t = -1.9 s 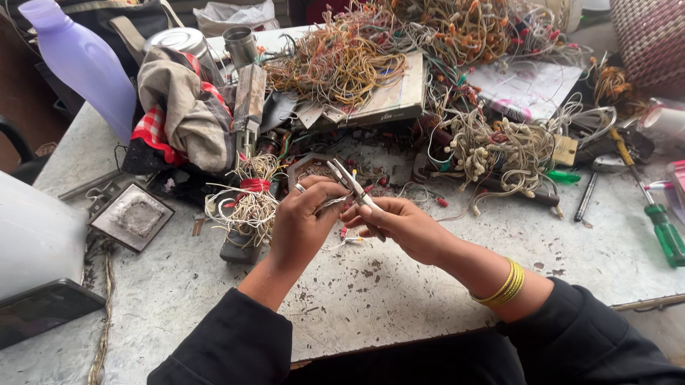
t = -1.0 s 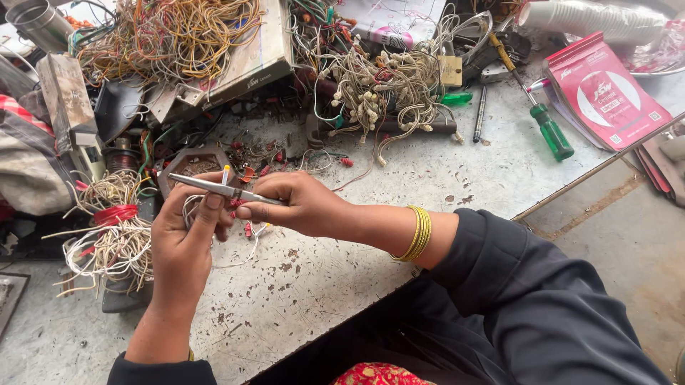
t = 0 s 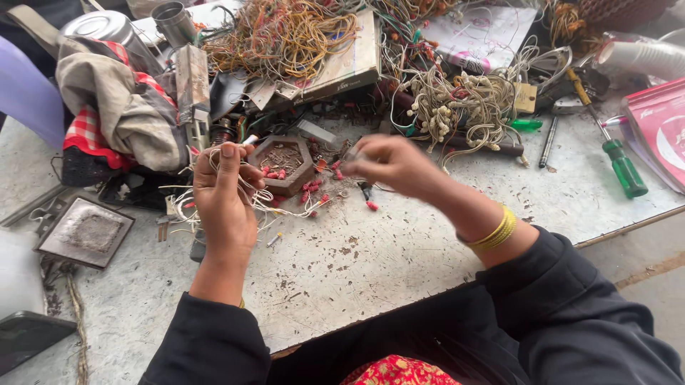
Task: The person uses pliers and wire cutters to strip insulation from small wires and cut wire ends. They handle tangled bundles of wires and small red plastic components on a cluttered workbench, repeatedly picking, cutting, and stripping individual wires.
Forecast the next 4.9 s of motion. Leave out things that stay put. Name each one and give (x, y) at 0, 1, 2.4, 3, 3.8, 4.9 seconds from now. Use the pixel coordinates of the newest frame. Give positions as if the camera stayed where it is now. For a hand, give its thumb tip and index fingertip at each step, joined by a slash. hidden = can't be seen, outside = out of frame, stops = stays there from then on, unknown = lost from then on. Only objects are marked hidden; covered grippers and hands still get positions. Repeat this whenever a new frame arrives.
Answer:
white-handled needle-nose pliers: (348, 153) (539, 133) stops
large pliers with red and pink handles: hidden outside (367, 191) (322, 169) (321, 175) (318, 179)
coiled thin white wire: (233, 169) (256, 154) (343, 180) (292, 164) (253, 161) (258, 169)
left hand: (224, 147)/(234, 152) (264, 146)/(278, 142) (364, 189)/(363, 168) (308, 157)/(310, 143) (251, 143)/(270, 137) (284, 155)/(279, 152)
right hand: (347, 170)/(366, 182) (328, 3)/outside (370, 116)/(369, 130) (348, 184)/(340, 192) (351, 193)/(327, 170) (339, 207)/(319, 191)

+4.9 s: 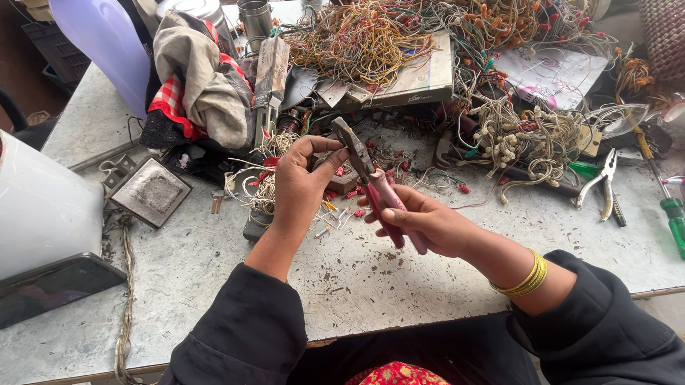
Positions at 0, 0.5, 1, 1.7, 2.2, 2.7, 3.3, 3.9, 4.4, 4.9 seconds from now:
large pliers with red and pink handles: (375, 182) (376, 181) (384, 184) (379, 184) (384, 186) (385, 192) (387, 191) (386, 183) (387, 187) (394, 209)
coiled thin white wire: (319, 163) (320, 163) (324, 168) (322, 164) (326, 168) (331, 168) (332, 167) (346, 174) (340, 162) (348, 183)
left hand: (347, 153)/(342, 149) (347, 155)/(342, 152) (347, 159)/(342, 156) (346, 155)/(342, 151) (348, 160)/(345, 155) (350, 158)/(350, 154) (351, 156)/(346, 156) (368, 166)/(362, 167) (342, 156)/(351, 168) (342, 166)/(356, 176)
right hand: (388, 213)/(368, 194) (392, 197)/(376, 202) (383, 205)/(387, 222) (381, 208)/(372, 212) (381, 204)/(389, 226) (385, 210)/(369, 225) (393, 215)/(376, 230) (382, 208)/(377, 222) (385, 211)/(376, 223) (412, 228)/(419, 262)

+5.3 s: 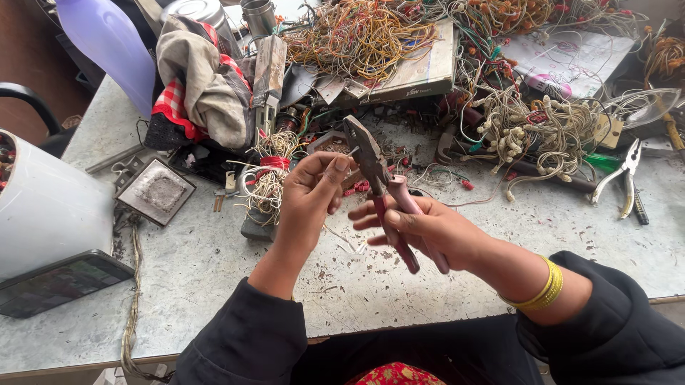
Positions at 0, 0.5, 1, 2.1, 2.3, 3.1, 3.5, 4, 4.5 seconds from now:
large pliers with red and pink handles: (386, 186) (374, 186) (374, 193) (372, 192) (374, 192) (373, 193) (379, 196) (383, 185) (510, 103)
coiled thin white wire: (336, 173) (324, 179) (322, 180) (321, 177) (320, 177) (322, 175) (316, 173) (234, 147) (267, 160)
left hand: (341, 164)/(352, 167) (349, 167)/(345, 166) (348, 166)/(344, 169) (347, 166)/(340, 162) (347, 169)/(342, 163) (342, 164)/(341, 160) (337, 164)/(337, 160) (226, 125)/(220, 127) (289, 152)/(272, 136)
right hand: (390, 213)/(361, 208) (385, 216)/(370, 207) (380, 221)/(364, 215) (381, 220)/(364, 208) (379, 222)/(365, 215) (378, 217)/(370, 222) (378, 217)/(391, 239) (380, 223)/(363, 221) (487, 129)/(471, 128)

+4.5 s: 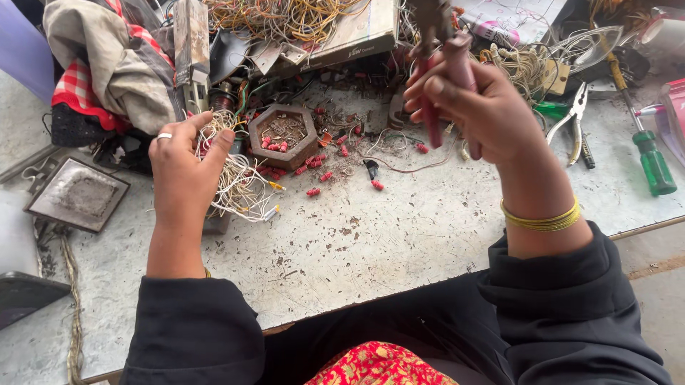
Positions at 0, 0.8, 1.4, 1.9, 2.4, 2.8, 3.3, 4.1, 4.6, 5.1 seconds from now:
large pliers with red and pink handles: (441, 53) (363, 178) stops
coiled thin white wire: (205, 144) (269, 157) (300, 167) (287, 167) (206, 150) (242, 157) (259, 150) (299, 173) (319, 180) (315, 177)
left hand: (230, 134)/(207, 117) (288, 149)/(292, 139) (315, 168)/(304, 172) (275, 141)/(279, 169) (164, 134)/(192, 165) (193, 130)/(224, 144) (233, 129)/(248, 110) (345, 201)/(330, 156) (328, 179)/(326, 165) (322, 172)/(322, 161)
right hand: (433, 87)/(417, 87) (366, 200)/(384, 179) (348, 174)/(354, 166) (321, 214)/(338, 208) (366, 150)/(361, 127) (299, 229)/(286, 198) (299, 242)/(296, 224) (342, 195)/(339, 179) (347, 177)/(346, 165) (345, 171)/(345, 162)

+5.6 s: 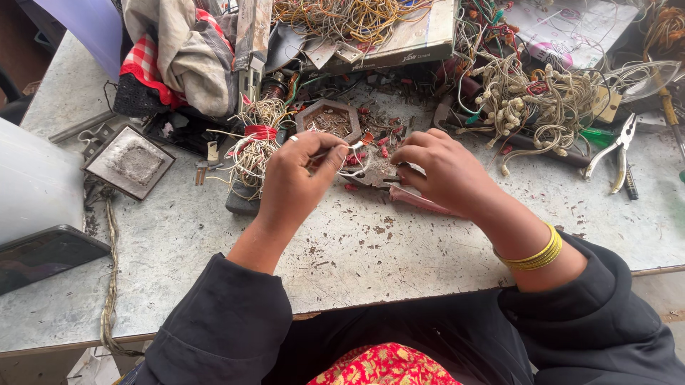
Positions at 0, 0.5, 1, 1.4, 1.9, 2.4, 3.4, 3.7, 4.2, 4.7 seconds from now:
white-handled needle-nose pliers: (620, 147) (620, 147) (620, 147) (617, 145) (648, 119) (442, 108) (380, 173) (364, 176) (372, 170) (366, 171)
coiled thin white wire: (340, 160) (330, 152) (338, 162) (331, 157) (330, 151) (332, 160) (317, 160) (310, 149) (331, 152) (333, 154)
left hand: (344, 149)/(342, 148) (333, 141)/(333, 138) (339, 154)/(340, 153) (331, 149)/(333, 144) (332, 143)/(333, 138) (335, 150)/(340, 139) (314, 137)/(324, 125) (305, 125)/(306, 115) (352, 153)/(354, 144) (356, 155)/(353, 146)
right hand: (399, 175)/(396, 162) (406, 190)/(397, 167) (454, 124)/(453, 114) (609, 138)/(645, 133) (627, 121)/(669, 121) (430, 119)/(419, 108) (362, 194)/(348, 176) (371, 197)/(357, 189) (386, 174)/(362, 173) (388, 172)/(359, 173)

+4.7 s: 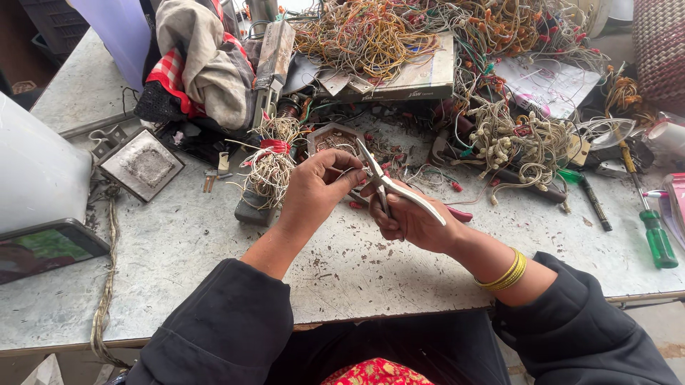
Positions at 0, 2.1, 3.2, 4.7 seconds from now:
white-handled needle-nose pliers: (384, 185) (338, 175) (370, 189) (390, 169)
coiled thin white wire: (340, 173) hidden (330, 187) (346, 171)
right hand: (391, 193)/(362, 193) (328, 202)/(309, 181) (364, 205)/(351, 197) (373, 182)/(364, 170)

